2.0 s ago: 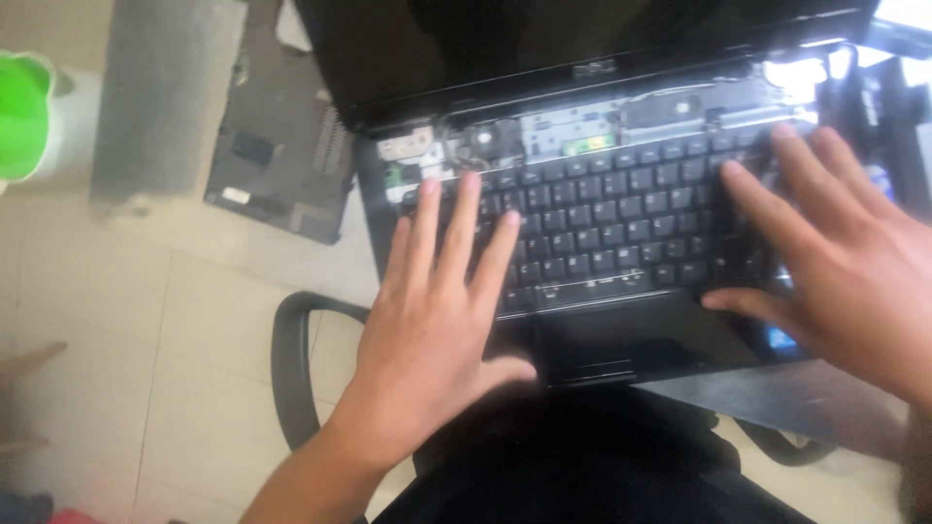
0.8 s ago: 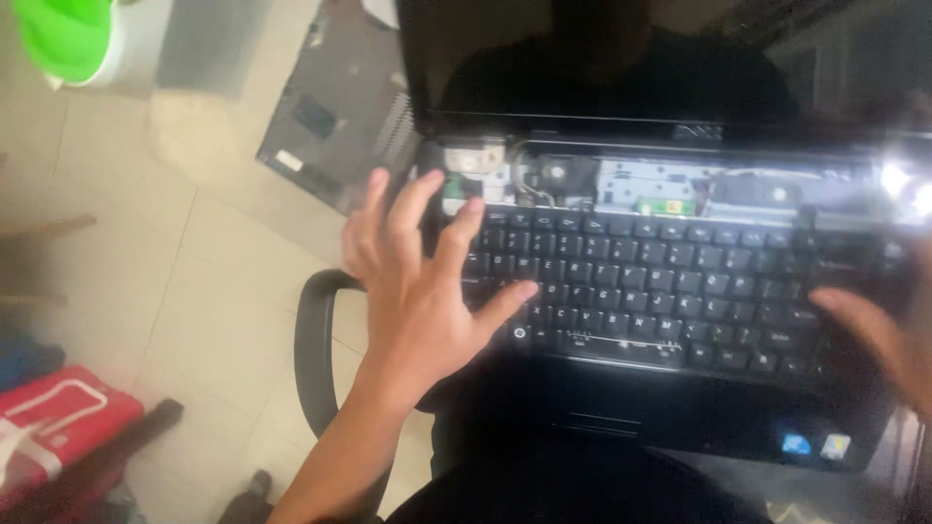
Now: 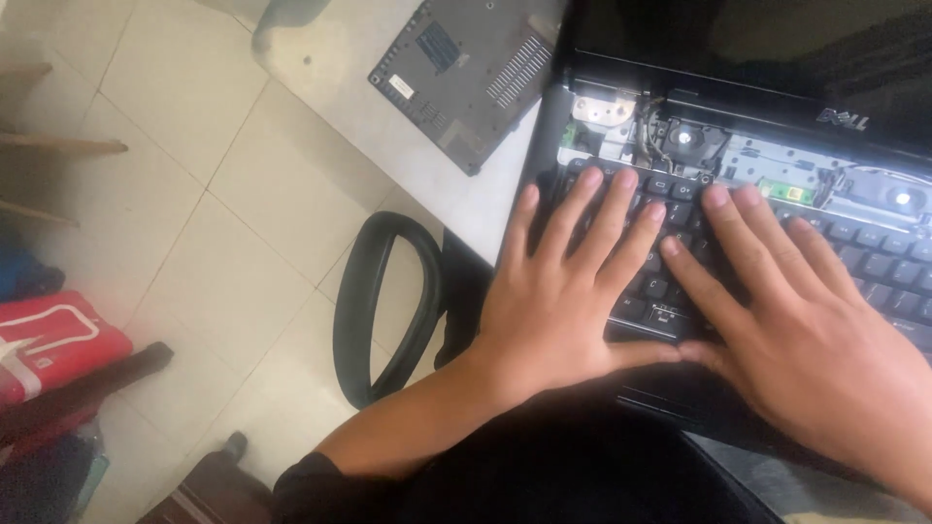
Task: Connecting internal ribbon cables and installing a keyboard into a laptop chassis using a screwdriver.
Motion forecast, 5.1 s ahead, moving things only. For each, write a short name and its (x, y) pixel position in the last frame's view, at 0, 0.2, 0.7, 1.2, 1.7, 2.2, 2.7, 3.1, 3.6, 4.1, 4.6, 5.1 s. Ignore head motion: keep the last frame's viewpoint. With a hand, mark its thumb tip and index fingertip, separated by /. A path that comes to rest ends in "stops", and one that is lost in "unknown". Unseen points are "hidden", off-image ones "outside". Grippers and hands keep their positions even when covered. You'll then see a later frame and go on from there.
left hand: (691, 361)/(657, 205) (686, 367)/(665, 215) (689, 386)/(683, 234) (719, 415)/(778, 321) (778, 378)/(818, 294) (771, 368)/(813, 282) (899, 448)/outside outside outside outside outside outside
right hand: (681, 354)/(676, 244) (679, 363)/(672, 258) (675, 386)/(666, 293) outside outside outside outside outside unknown

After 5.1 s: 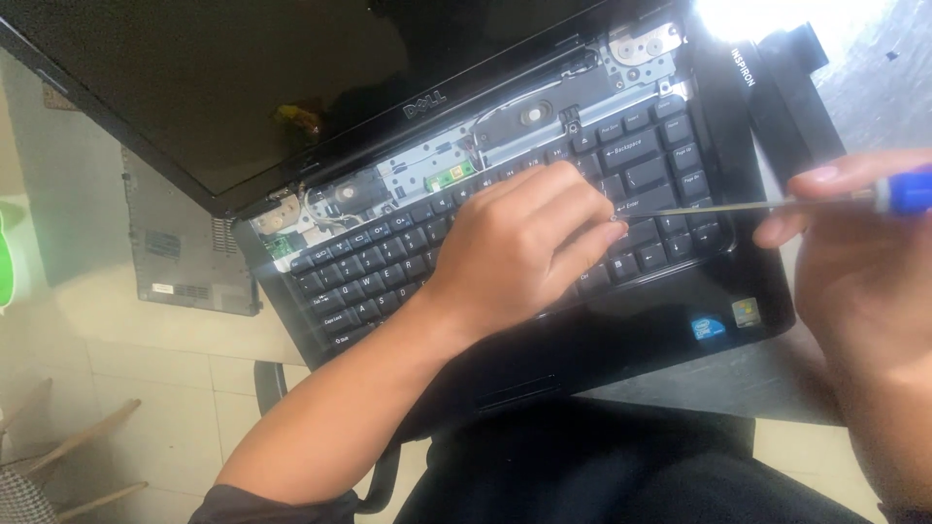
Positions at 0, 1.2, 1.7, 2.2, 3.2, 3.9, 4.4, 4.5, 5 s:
blue-handled screwdriver: (894, 195) (900, 172) (800, 136) (773, 48) (744, 113) (734, 113) (720, 115) (719, 119) (715, 128)
left hand: (617, 224)/(599, 231) (623, 233)/(609, 236) (630, 268)/(613, 227) (625, 266)/(623, 228) (597, 254)/(604, 251) (607, 273)/(616, 247) (609, 271)/(615, 253) (605, 270)/(607, 255) (610, 283)/(596, 262)
right hand: (877, 208)/(828, 183) (777, 184)/(849, 150) (809, 143)/(798, 147) (801, 106)/(774, 49) (681, 109)/(688, 102) (672, 113)/(729, 64) (661, 119)/(715, 68) (655, 115)/(692, 85) (618, 111)/(657, 117)

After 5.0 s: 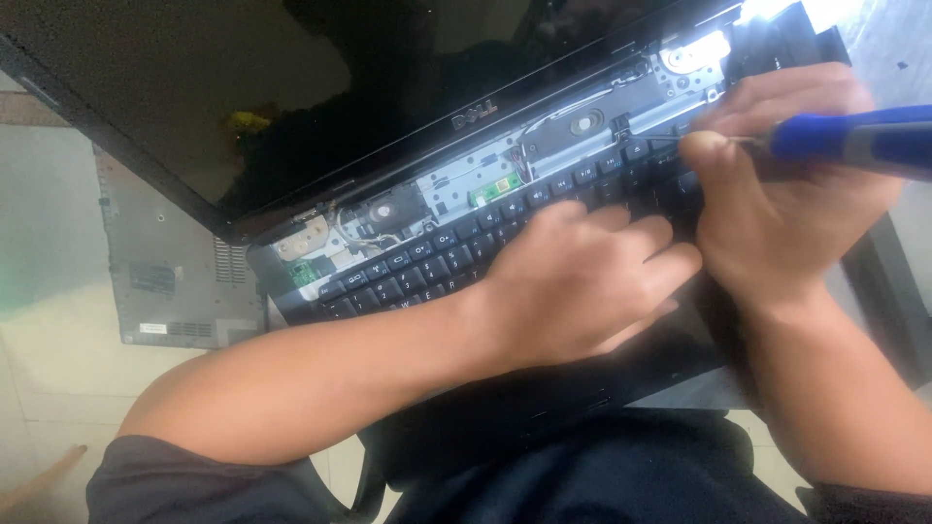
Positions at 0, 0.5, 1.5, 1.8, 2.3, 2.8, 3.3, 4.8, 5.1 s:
blue-handled screwdriver: (815, 141) (859, 118) outside outside (918, 109) (854, 113) (861, 120) (854, 149) (868, 127)
left hand: (674, 296)/(658, 276) (813, 194)/(884, 101) (904, 161)/outside outside outside outside outside outside (930, 170)/outside
right hand: (698, 124)/(734, 129) (689, 126)/(714, 132) (713, 114)/(708, 114) (713, 122)/(706, 114) (713, 118)/(706, 97) (710, 120)/(702, 87) (720, 118)/(712, 73) (721, 124)/(702, 88) (719, 105)/(734, 44)

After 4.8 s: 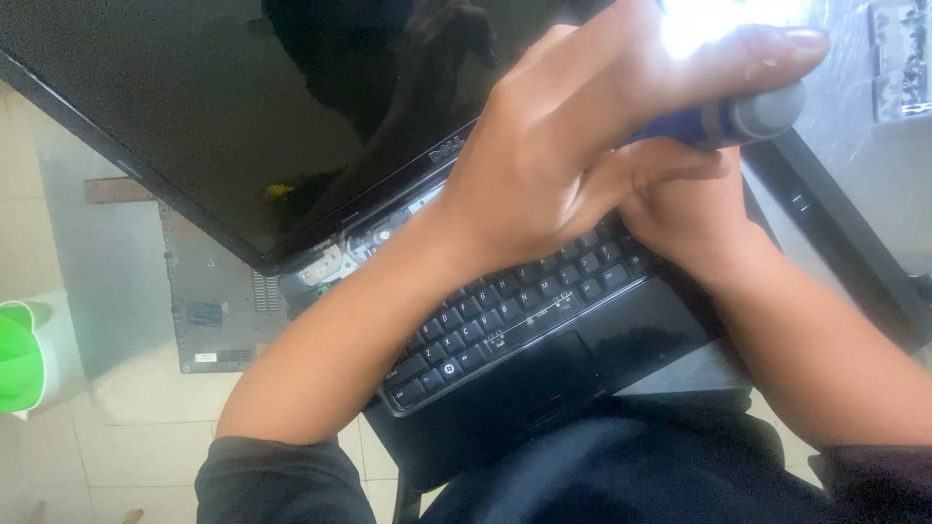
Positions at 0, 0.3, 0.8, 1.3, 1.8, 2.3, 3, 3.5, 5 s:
blue-handled screwdriver: (699, 124) (692, 105) (693, 112) (687, 110) (689, 109) (686, 100) outside outside (645, 191)
left hand: (720, 144)/(759, 67) (713, 125)/(759, 36) (704, 133)/(752, 49) (696, 134)/(741, 53) (685, 123)/(723, 36) (690, 138)/(710, 17) (705, 476)/(682, 478) (610, 507)/(656, 490) (510, 229)/(503, 210)
right hand: (632, 125)/(610, 100) (614, 110)/(610, 65) (617, 114)/(613, 84) (605, 108)/(605, 93) (610, 116)/(611, 105) (602, 144)/(613, 155) (879, 2)/outside outside (569, 198)/(601, 187)

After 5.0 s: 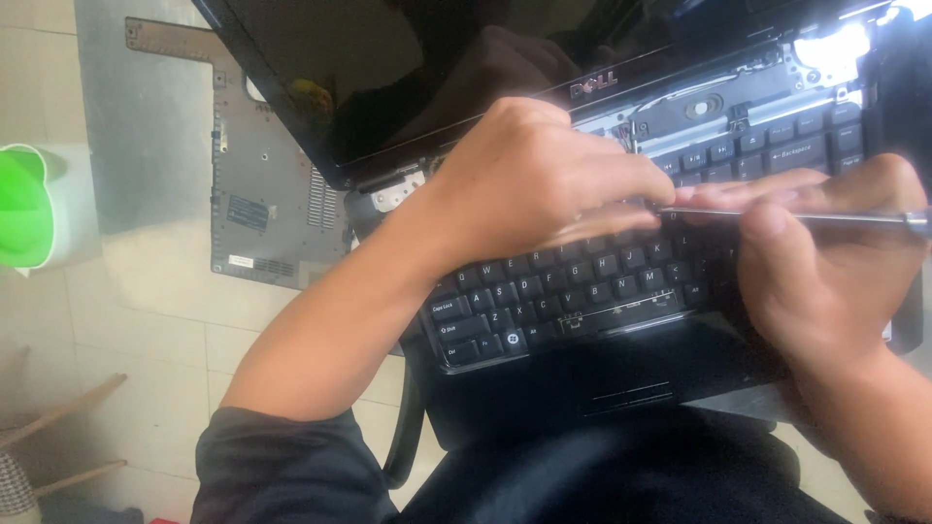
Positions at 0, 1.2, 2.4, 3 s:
blue-handled screwdriver: (881, 220) (886, 296) (734, 198) (702, 206)
left hand: (664, 218)/(665, 193) (654, 173)/(599, 206) (509, 167)/(451, 171) (524, 174)/(574, 165)
right hand: (761, 201)/(802, 196) (716, 229)/(753, 229) (574, 162)/(575, 200) (573, 174)/(605, 184)

